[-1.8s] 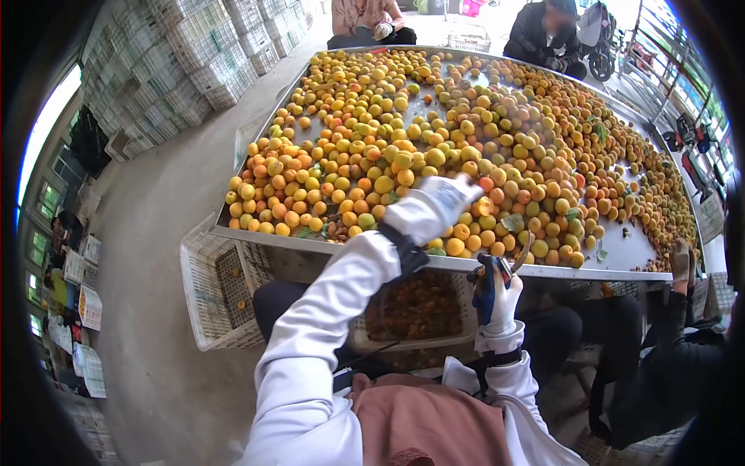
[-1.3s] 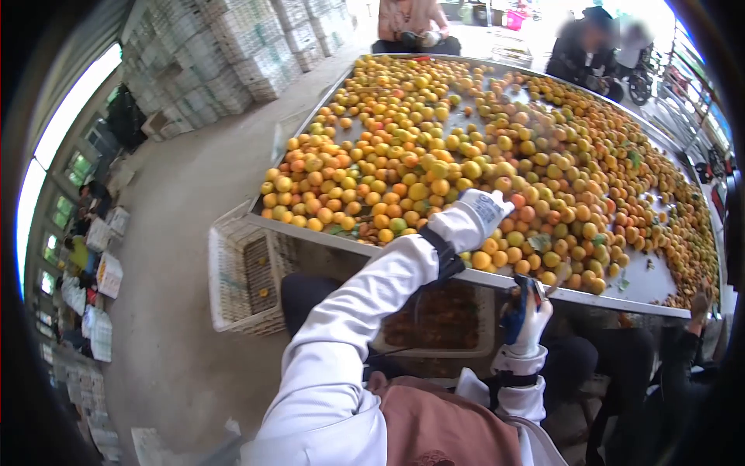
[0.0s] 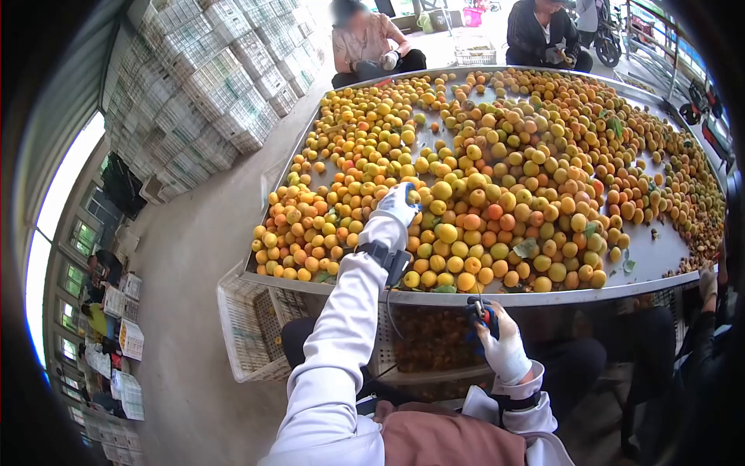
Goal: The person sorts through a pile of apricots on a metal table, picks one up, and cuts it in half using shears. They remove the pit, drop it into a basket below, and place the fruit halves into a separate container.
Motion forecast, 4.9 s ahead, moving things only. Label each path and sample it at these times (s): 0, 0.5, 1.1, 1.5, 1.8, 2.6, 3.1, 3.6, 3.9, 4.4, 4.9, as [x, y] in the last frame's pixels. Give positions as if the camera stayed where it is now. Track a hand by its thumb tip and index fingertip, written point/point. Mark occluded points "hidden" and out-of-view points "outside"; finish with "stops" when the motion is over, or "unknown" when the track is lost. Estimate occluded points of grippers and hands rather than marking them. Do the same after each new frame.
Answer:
red-handled cutting tool with curved blade: [480, 312] [453, 324] [449, 338] [451, 331] [456, 324] [459, 323] [460, 321] [460, 319] [466, 321] [472, 337] [471, 326]
yellow apricot: [410, 190] [409, 287] [405, 315] [420, 318] [426, 303] [445, 302] [452, 297] [452, 300] [448, 302] [459, 307] [463, 310]
left hand: [418, 206]/[413, 188] [397, 292]/[414, 262] [410, 334]/[413, 294] [418, 326]/[434, 301] [417, 305]/[439, 288] [444, 308]/[450, 291] [455, 291]/[459, 300] [445, 304]/[456, 291] [449, 316]/[454, 283] [465, 317]/[470, 299] [477, 323]/[473, 299]
right hand: [478, 326]/[478, 310] [450, 339]/[447, 332] [451, 349]/[443, 347] [438, 344]/[433, 335] [450, 334]/[441, 328] [445, 332]/[443, 330] [450, 326]/[440, 330] [449, 329]/[442, 331] [453, 336]/[447, 337] [457, 343]/[448, 334] [455, 343]/[444, 344]

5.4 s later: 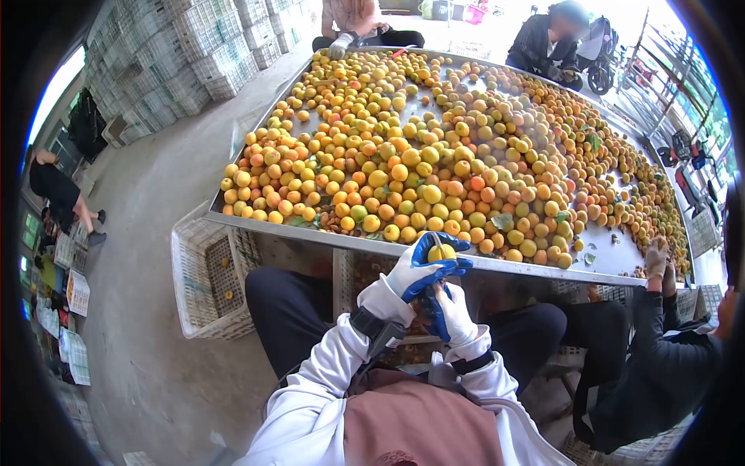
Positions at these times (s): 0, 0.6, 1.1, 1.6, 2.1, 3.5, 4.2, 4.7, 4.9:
red-handled cutting tool with curved blade: [443, 277] [453, 271] [442, 270] [476, 274] [476, 268] [447, 263] [530, 269] [533, 279] [512, 292]
yellow apricot: [441, 255] [448, 255] [445, 258] [415, 237] [453, 284] [420, 286] [459, 290] stops
left hand: [452, 262]/[457, 243] [456, 266]/[451, 245] [438, 252]/[445, 256] [424, 245]/[412, 228] [462, 293]/[457, 272] [395, 297]/[417, 278] [453, 269]/[471, 282] [471, 306]/[469, 283] [463, 273]/[469, 280]
right hand: [432, 283]/[421, 287] [439, 284]/[434, 281] [434, 279]/[426, 287] [462, 273]/[458, 275] [466, 279]/[455, 275] [427, 279]/[424, 263] [519, 255]/[508, 262] [517, 274]/[514, 264] [497, 273]/[493, 265]

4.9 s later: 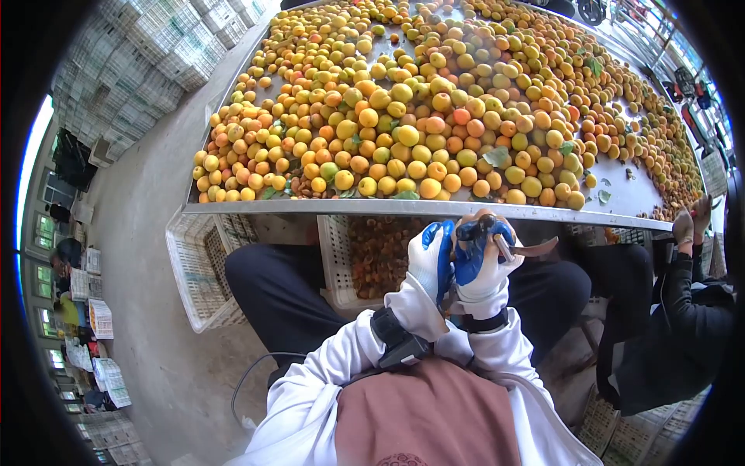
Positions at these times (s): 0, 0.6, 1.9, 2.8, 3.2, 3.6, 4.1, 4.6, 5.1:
red-handled cutting tool with curved blade: [510, 250] [526, 221] [415, 249] [477, 223] [470, 218] [474, 219] [421, 233] [417, 235] [425, 227]
yellow apricot: [453, 248] hidden [423, 223] hidden hidden hidden [232, 285] stops
yellow-green apricot: [407, 135] [407, 135] [407, 135] [407, 135] [407, 135] [406, 137] [376, 191] [389, 201] [410, 205]
left hand: [450, 227]/[459, 234] [455, 232]/[460, 232] [387, 209]/[403, 189] [161, 243]/[146, 234] [405, 149]/[400, 115] [413, 153]/[411, 126] [378, 204]/[372, 160] [392, 219]/[386, 180] [406, 208]/[416, 200]
right hand: [488, 227]/[483, 216] [516, 200]/[493, 214] [404, 249]/[410, 231] [467, 232]/[470, 220] [462, 231]/[453, 227] [466, 229]/[450, 230] [416, 249]/[410, 237] [414, 253]/[412, 236] [417, 242]/[416, 231]

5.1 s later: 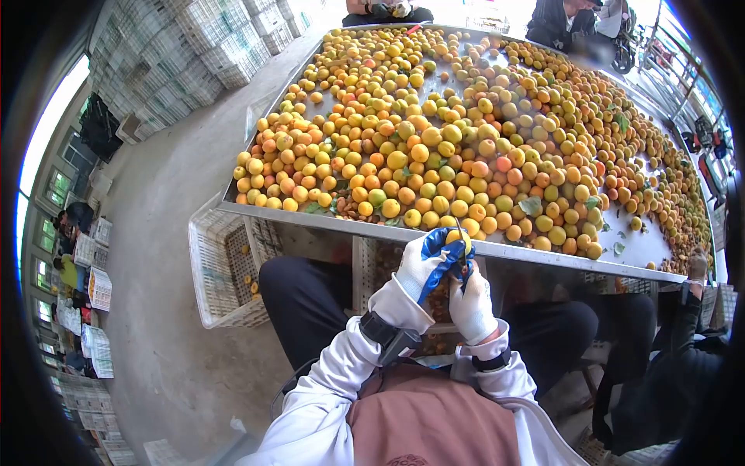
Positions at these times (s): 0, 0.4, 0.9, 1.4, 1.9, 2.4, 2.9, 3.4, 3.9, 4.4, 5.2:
red-handled cutting tool with curved blade: [466, 262] [469, 263] [471, 267] [463, 278] [453, 281] [444, 280] [438, 284] [439, 287] [447, 265] [427, 270] [412, 224]
yellow-green apricot: [458, 241] [460, 244] [457, 239] [447, 250] [439, 246] [438, 261] [432, 254] [432, 257] [436, 251] [417, 257] [369, 248]
left hand: [456, 244]/[463, 238] [460, 242]/[461, 220] [460, 254]/[458, 220] [456, 264]/[453, 239] [449, 255]/[447, 242] [445, 271]/[451, 251] [435, 254]/[440, 248] [432, 255]/[438, 247] [439, 252]/[439, 248] [428, 261]/[418, 249] [377, 260]/[365, 228]
right hand: [457, 275]/[457, 265] [453, 279]/[458, 269] [457, 282]/[456, 271] [452, 289]/[446, 275] [439, 286]/[433, 292] [442, 287]/[428, 296] [456, 274]/[427, 282] [448, 279]/[433, 290] [444, 283]/[438, 270] [422, 283]/[415, 293] [403, 239]/[395, 238]

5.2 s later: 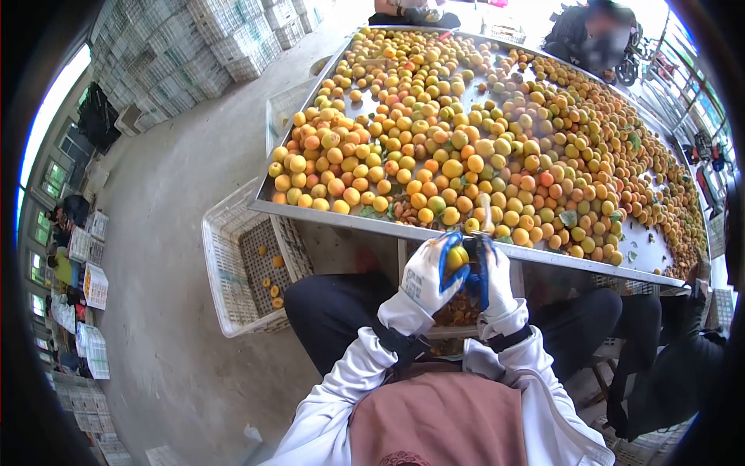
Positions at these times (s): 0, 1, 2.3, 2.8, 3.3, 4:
red-handled cutting tool with curved blade: [487, 234] [511, 244] [567, 245] [565, 270] [550, 246] [574, 254]
yellow-green apricot: [458, 257] hidden [488, 284] hidden hidden [499, 280]
left hand: [464, 268]/[454, 237] [493, 261]/[486, 240] [481, 254]/[500, 265] [507, 263]/[518, 277] [499, 275]/[505, 282] [495, 260]/[515, 260]
right hand: [479, 248]/[468, 247] [494, 245]/[489, 243] [556, 238]/[543, 248] [551, 265]/[537, 266] [541, 238]/[534, 255] [564, 242]/[555, 230]

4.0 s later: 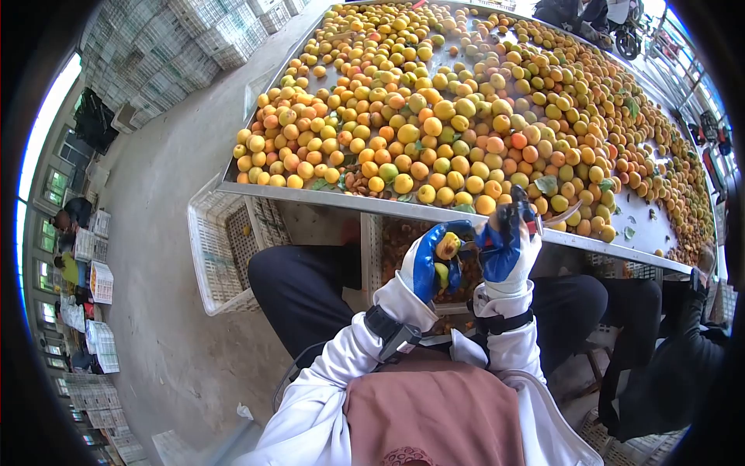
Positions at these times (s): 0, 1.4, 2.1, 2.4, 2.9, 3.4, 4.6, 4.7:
red-handled cutting tool with curved blade: [536, 224] [568, 223] [550, 238] [545, 234] [556, 219] [555, 222] [531, 249] [535, 246]
yellow-green apricot: [446, 253] [489, 227] hidden hidden hidden hidden [467, 242] [465, 241]
left hand: [439, 230]/[465, 230] [477, 210]/[488, 216] [480, 217]/[486, 218] [477, 222]/[478, 216] [483, 225]/[490, 224] [476, 224]/[480, 220] [465, 215]/[476, 227] [466, 219]/[475, 229]
right hand: [520, 208]/[511, 194] [565, 199]/[547, 193] [551, 220]/[527, 201] [545, 216]/[524, 205] [555, 200]/[542, 200] [549, 200]/[533, 196] [515, 229]/[499, 235] [520, 230]/[501, 230]

